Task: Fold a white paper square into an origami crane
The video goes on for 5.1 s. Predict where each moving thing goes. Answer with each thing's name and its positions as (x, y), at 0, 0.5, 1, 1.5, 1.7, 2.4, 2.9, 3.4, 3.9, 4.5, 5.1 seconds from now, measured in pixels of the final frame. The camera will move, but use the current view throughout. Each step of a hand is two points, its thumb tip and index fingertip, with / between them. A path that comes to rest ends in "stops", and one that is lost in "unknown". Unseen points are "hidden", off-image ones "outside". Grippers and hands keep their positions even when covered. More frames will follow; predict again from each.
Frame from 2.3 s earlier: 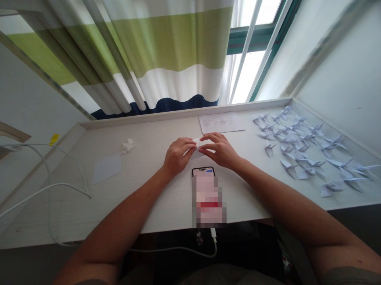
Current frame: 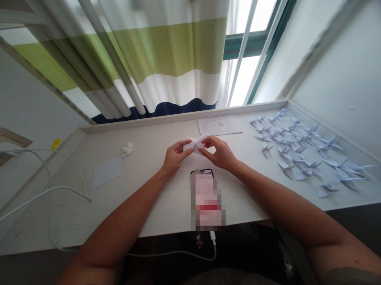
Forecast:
left hand: (195, 150)/(192, 142) (195, 150)/(193, 141) (193, 147)/(190, 141) (194, 150)/(186, 147) (198, 152)/(187, 149) (194, 150)/(188, 150) (194, 149)/(188, 150) (194, 150)/(189, 152) (196, 151)/(190, 153) (194, 150)/(190, 153) (196, 154)/(196, 154)
right hand: (199, 148)/(202, 146) (198, 150)/(200, 138) (200, 145)/(199, 143) (201, 145)/(202, 141) (201, 146)/(203, 142) (202, 144)/(202, 145) (198, 151)/(200, 146) (198, 151)/(199, 151) (197, 153)/(197, 150) (200, 149)/(200, 141) (204, 143)/(205, 141)

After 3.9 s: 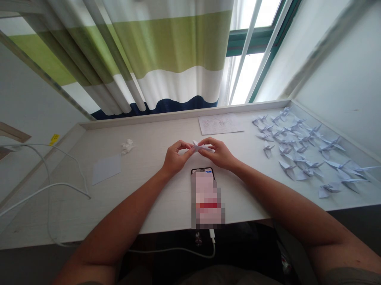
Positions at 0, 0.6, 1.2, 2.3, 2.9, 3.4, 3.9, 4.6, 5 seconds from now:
right hand: (197, 151)/(198, 148) (201, 147)/(201, 139) (205, 141)/(206, 139) (205, 141)/(206, 138) (205, 142)/(204, 140) (201, 144)/(200, 147) (198, 148)/(197, 148) (199, 144)/(198, 145) (203, 141)/(199, 142)

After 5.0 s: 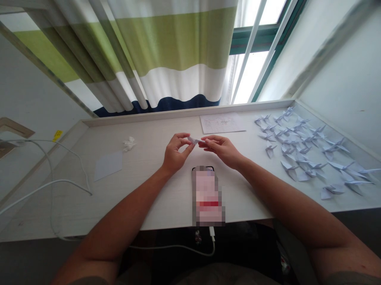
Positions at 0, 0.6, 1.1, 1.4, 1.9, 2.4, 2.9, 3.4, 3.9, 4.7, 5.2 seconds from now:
partly folded white origami paper: (195, 142) (201, 141) (202, 144) (200, 145) (197, 144) (198, 145) (198, 145) (197, 145) (199, 144) (197, 148) (197, 151)
left hand: (195, 145)/(192, 145) (195, 146)/(193, 146) (198, 147)/(194, 143) (197, 147)/(190, 139) (193, 142)/(188, 136) (198, 146)/(195, 140) (197, 146)/(198, 141) (200, 146)/(197, 141) (199, 145)/(196, 140) (192, 150)/(194, 148) (195, 154)/(197, 149)
right hand: (204, 140)/(201, 141) (207, 137)/(204, 144) (207, 138)/(206, 135) (207, 139)/(207, 130) (204, 143)/(202, 136) (202, 146)/(201, 142) (201, 146)/(199, 142) (201, 145)/(200, 143) (203, 145)/(202, 142) (202, 151)/(200, 147) (201, 151)/(196, 151)

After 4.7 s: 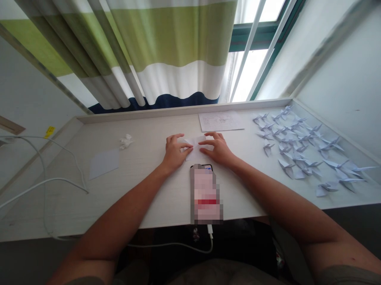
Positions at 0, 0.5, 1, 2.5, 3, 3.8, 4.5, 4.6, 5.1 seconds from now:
left hand: (191, 148)/(192, 146) (193, 152)/(195, 147) (193, 149)/(196, 149) (193, 141)/(194, 143) (194, 141)/(192, 131) (200, 144)/(196, 140) (199, 142)/(196, 141) stops
right hand: (201, 149)/(198, 145) (200, 150)/(195, 149) (200, 148)/(196, 150) (201, 142)/(199, 133) (201, 141)/(200, 139) (200, 144)/(200, 141) (198, 143)/(197, 142) (199, 143)/(197, 143) (200, 143)/(200, 146)

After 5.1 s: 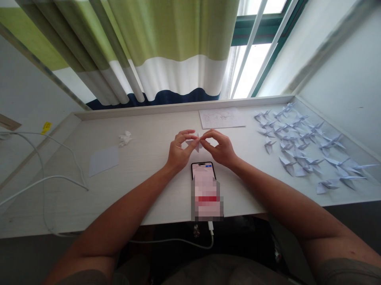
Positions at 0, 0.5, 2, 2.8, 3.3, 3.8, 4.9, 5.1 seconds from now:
partly folded white origami paper: (198, 143) (198, 146) (196, 145) (194, 145) (195, 143) (199, 136) (200, 137) (200, 140)
right hand: (200, 140)/(201, 143) (200, 144)/(199, 147) (195, 145)/(195, 143) (195, 145)/(197, 143) (197, 143)/(200, 144) (200, 140)/(205, 141) (202, 140)/(203, 130) (202, 140)/(205, 137)

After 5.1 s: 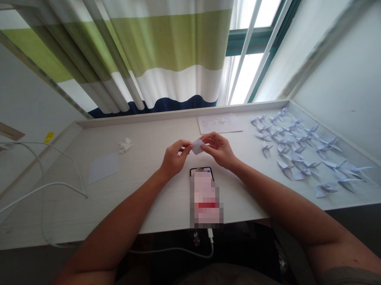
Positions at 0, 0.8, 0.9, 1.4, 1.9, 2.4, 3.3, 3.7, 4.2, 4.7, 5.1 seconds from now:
left hand: (193, 146)/(193, 147) (192, 149)/(190, 141) (192, 150)/(190, 142) (195, 152)/(194, 142) (193, 146)/(191, 151) (197, 149)/(193, 144) (199, 151)/(195, 151) (198, 149)/(192, 153) (199, 151)/(192, 156) (197, 150)/(196, 150) (194, 147)/(194, 147)

